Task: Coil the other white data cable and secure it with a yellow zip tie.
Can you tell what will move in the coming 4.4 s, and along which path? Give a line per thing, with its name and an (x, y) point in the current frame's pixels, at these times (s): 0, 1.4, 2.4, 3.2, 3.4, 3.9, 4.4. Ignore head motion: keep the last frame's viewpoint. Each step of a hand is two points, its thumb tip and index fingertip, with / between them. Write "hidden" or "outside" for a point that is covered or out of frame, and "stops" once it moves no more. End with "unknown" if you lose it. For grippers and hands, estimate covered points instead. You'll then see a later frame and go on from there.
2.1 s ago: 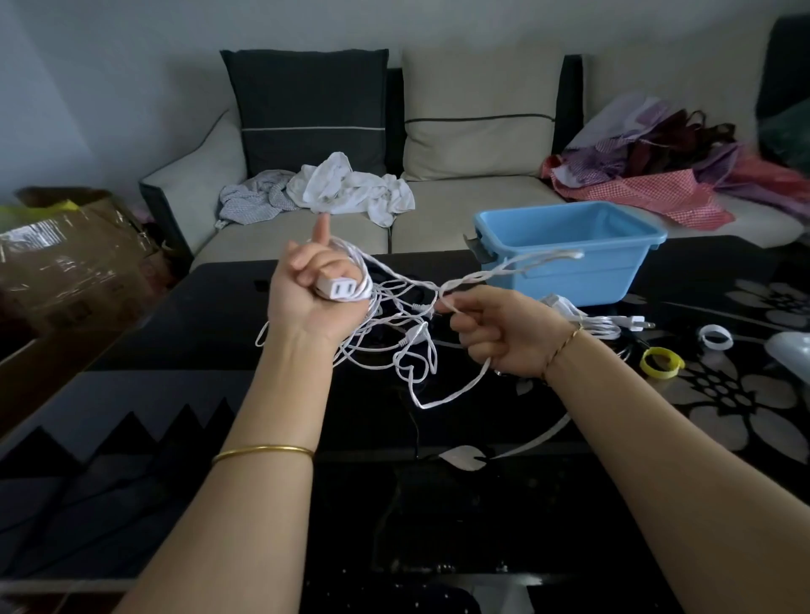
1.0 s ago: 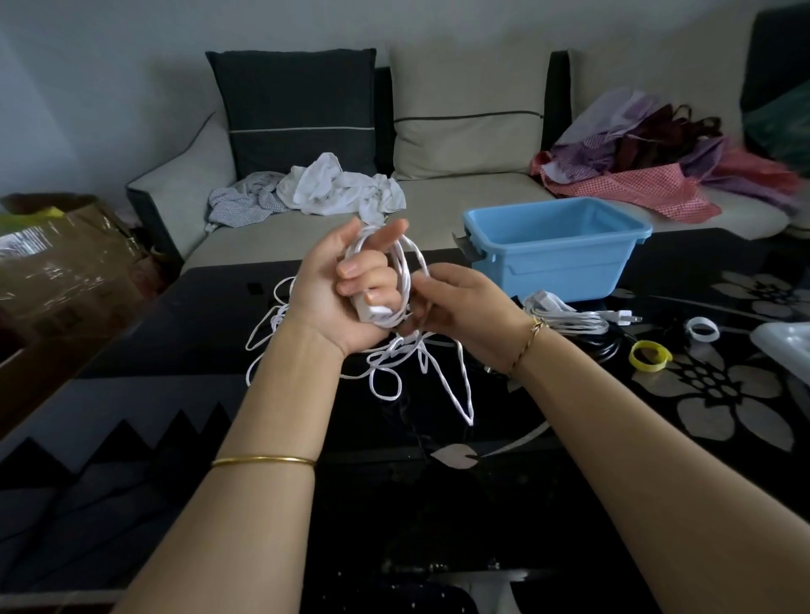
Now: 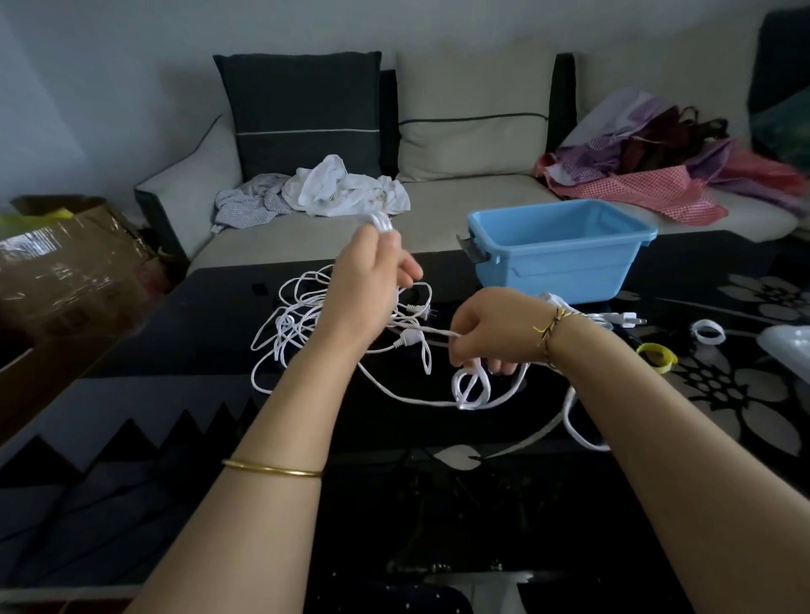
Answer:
white cable with plug and socket end: (386, 272) (376, 300) (420, 318) (363, 270) (376, 281) (442, 298) (430, 293)
left hand: (388, 229)/(408, 248) (372, 242)/(406, 242) (435, 287)/(462, 293) (334, 218)/(366, 213) (349, 227)/(376, 226) (452, 267)/(434, 305) (435, 304)/(403, 316)
right hand: (452, 353)/(461, 360) (442, 364)/(425, 332) (466, 251)/(474, 269) (417, 364)/(405, 377) (420, 382)/(395, 387) (456, 292)/(450, 284) (466, 305)/(471, 224)

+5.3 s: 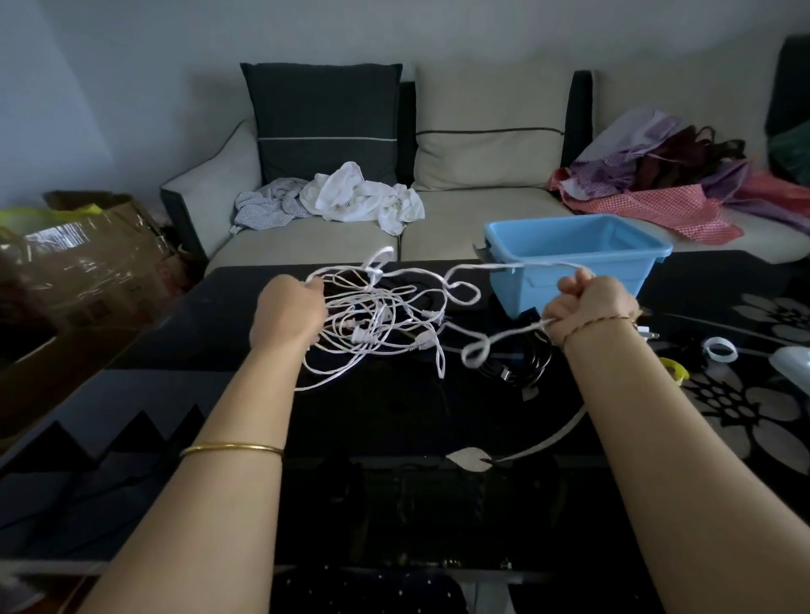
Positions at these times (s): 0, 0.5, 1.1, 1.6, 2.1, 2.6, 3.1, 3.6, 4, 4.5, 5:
white cable with plug and socket end: (373, 272) (386, 305) (313, 280) (383, 316) (385, 319) (384, 308) (341, 278) (397, 275) (417, 318) (364, 287) (376, 304)
left hand: (313, 275)/(316, 304) (383, 284)/(393, 299) (275, 244)/(279, 245) (379, 281)/(386, 288) (397, 277)/(396, 285) (376, 250)/(370, 253) (311, 241)/(328, 229) (398, 259)/(402, 278) (437, 311)/(441, 336) (349, 218)/(374, 234) (378, 247)/(405, 269)
right hand: (575, 292)/(573, 276) (395, 299)/(399, 283) (490, 345)/(487, 362) (397, 285)/(416, 304) (432, 252)/(412, 271) (436, 284)/(440, 289) (381, 325)/(387, 386) (432, 294)/(437, 303) (459, 281)/(462, 256) (475, 368)/(475, 378) (480, 307)/(459, 324)

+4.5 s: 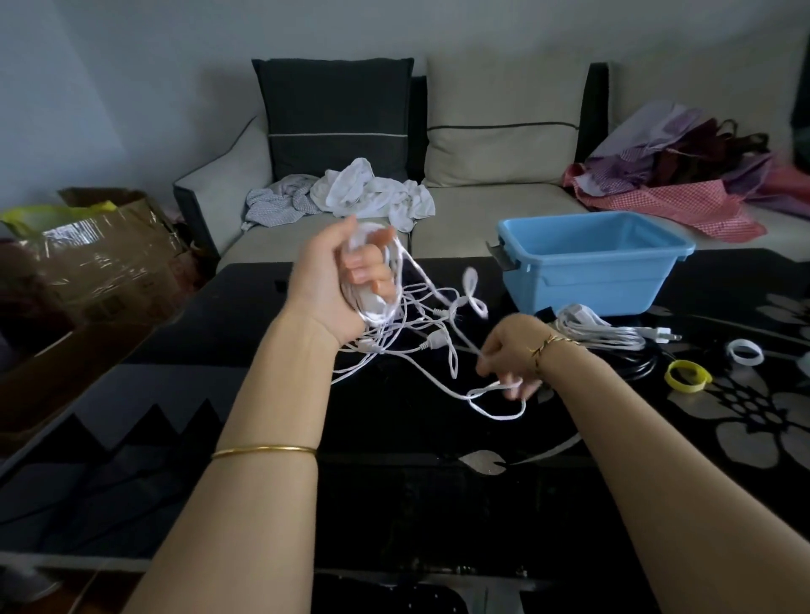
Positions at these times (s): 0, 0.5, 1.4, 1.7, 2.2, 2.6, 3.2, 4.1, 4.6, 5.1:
white cable with plug and socket end: (377, 285) (389, 303) (360, 264) (386, 276) (432, 315) (438, 305) (382, 289) (432, 305) (372, 275) (427, 315)
left hand: (362, 214)/(388, 231) (392, 245)/(420, 267) (311, 219)/(340, 219) (368, 226)/(387, 249) (451, 286)/(463, 309) (455, 253)/(486, 275) (377, 239)/(389, 257) (431, 237)/(470, 266) (338, 220)/(371, 222) (444, 258)/(461, 299)
right hand: (489, 368)/(489, 379) (495, 306)/(474, 324) (423, 372)/(394, 350) (436, 319)/(453, 328) (489, 228)/(478, 254) (482, 251)/(479, 288) (414, 370)/(417, 389) (461, 294)/(470, 324) (400, 341)/(391, 367) (464, 272)/(469, 287)

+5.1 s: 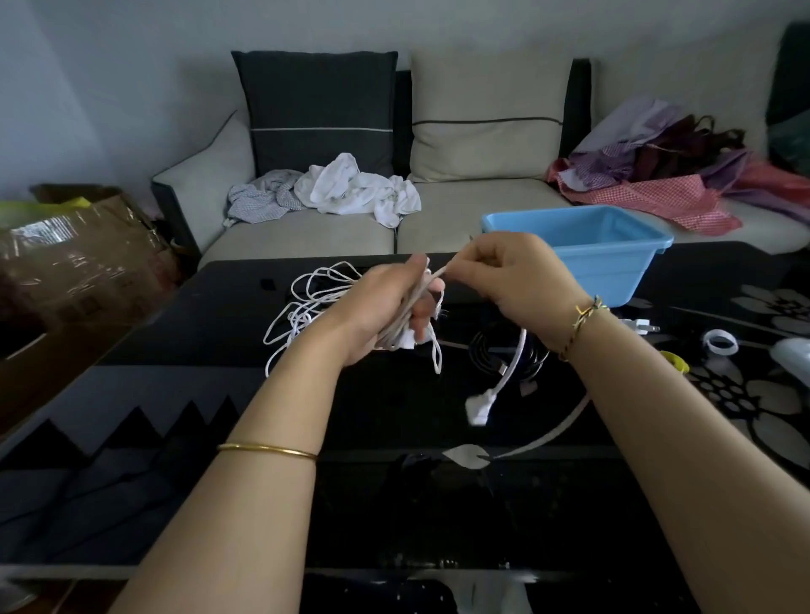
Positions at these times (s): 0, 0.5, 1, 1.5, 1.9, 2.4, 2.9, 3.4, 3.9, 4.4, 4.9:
white cable with plug and socket end: (408, 310) (413, 295) (398, 285) (390, 274) (413, 308) (420, 339) (437, 342) (460, 321) (515, 307) (614, 323) (646, 335)
left hand: (424, 252)/(442, 293) (423, 232)/(448, 262) (383, 216)/(414, 226) (362, 223)/(385, 225) (420, 288)/(437, 292) (427, 246)/(458, 311) (436, 260)/(467, 301) (479, 330)/(471, 286) (521, 289)/(509, 281) (647, 293)/(628, 295) (647, 297)/(651, 301)
right hand: (444, 266)/(450, 281) (475, 249)/(465, 256) (430, 287)/(412, 302) (402, 341)/(395, 352) (409, 316)/(409, 302) (408, 313)/(425, 296) (418, 287)/(431, 286) (458, 262)/(472, 269) (529, 253)/(537, 276) (639, 268)/(652, 291) (669, 273)/(667, 291)

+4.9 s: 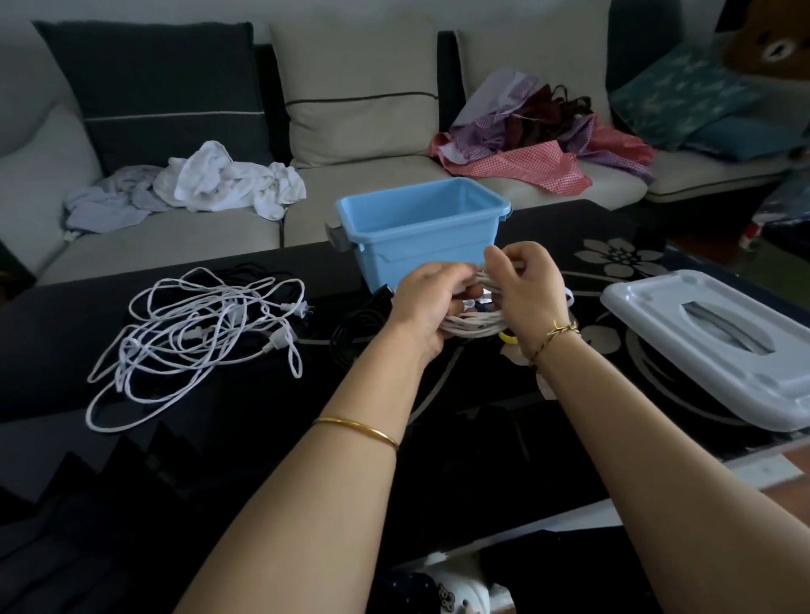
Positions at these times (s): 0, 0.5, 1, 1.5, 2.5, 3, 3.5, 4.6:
white cable with plug and socket end: (477, 306) (464, 308) (448, 290) (451, 287) (452, 287) (434, 286) (365, 308) (331, 307)
yellow cable tie: (509, 337) (509, 337) (509, 337) (503, 334) (478, 369) (467, 331) hidden (290, 269)
left hand: (471, 269)/(472, 273) (455, 268)/(450, 272) (433, 267)/(431, 267) (431, 263)/(428, 265) (434, 262)/(430, 267) (416, 258)/(412, 262) (365, 268)/(356, 276) (325, 276)/(323, 282)
right hand: (489, 243)/(493, 260) (476, 250)/(483, 262) (553, 281)/(544, 275) (516, 343)/(518, 339) (504, 359)/(489, 364) (470, 331)/(457, 333) (354, 310)/(350, 311) (327, 280)/(359, 291)

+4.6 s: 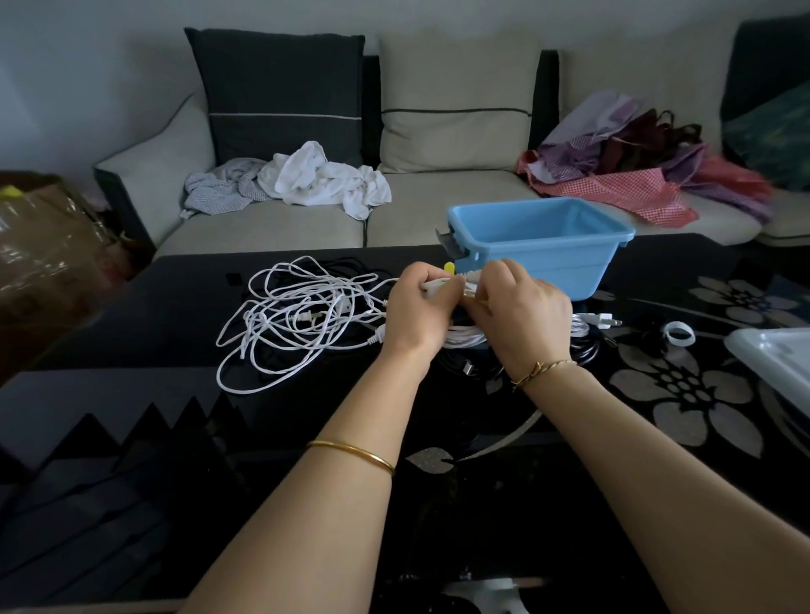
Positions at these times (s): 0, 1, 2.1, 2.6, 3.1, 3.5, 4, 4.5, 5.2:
white cable with plug and socket end: (461, 310) (477, 311) (472, 312) (487, 318) (485, 324) (486, 324) (492, 325) (454, 303) (460, 303)
yellow cable tie: (449, 270) (481, 277) (476, 272) (490, 259) (484, 299) (488, 300) (487, 309) (453, 283) (458, 277)
left hand: (456, 280)/(454, 286) (468, 274)/(467, 265) (465, 281)/(452, 270) (478, 280)/(478, 264) (480, 282)/(474, 259) (482, 276)/(469, 262) (481, 281)/(476, 289) (435, 260)/(433, 264) (443, 263)/(442, 268)
right hand: (464, 284)/(492, 299) (479, 266)/(493, 265) (469, 265)/(479, 261) (471, 265)/(489, 266) (477, 278)/(473, 264) (479, 281)/(485, 269) (481, 278)/(497, 265) (457, 277)/(460, 272) (465, 261)/(462, 269)

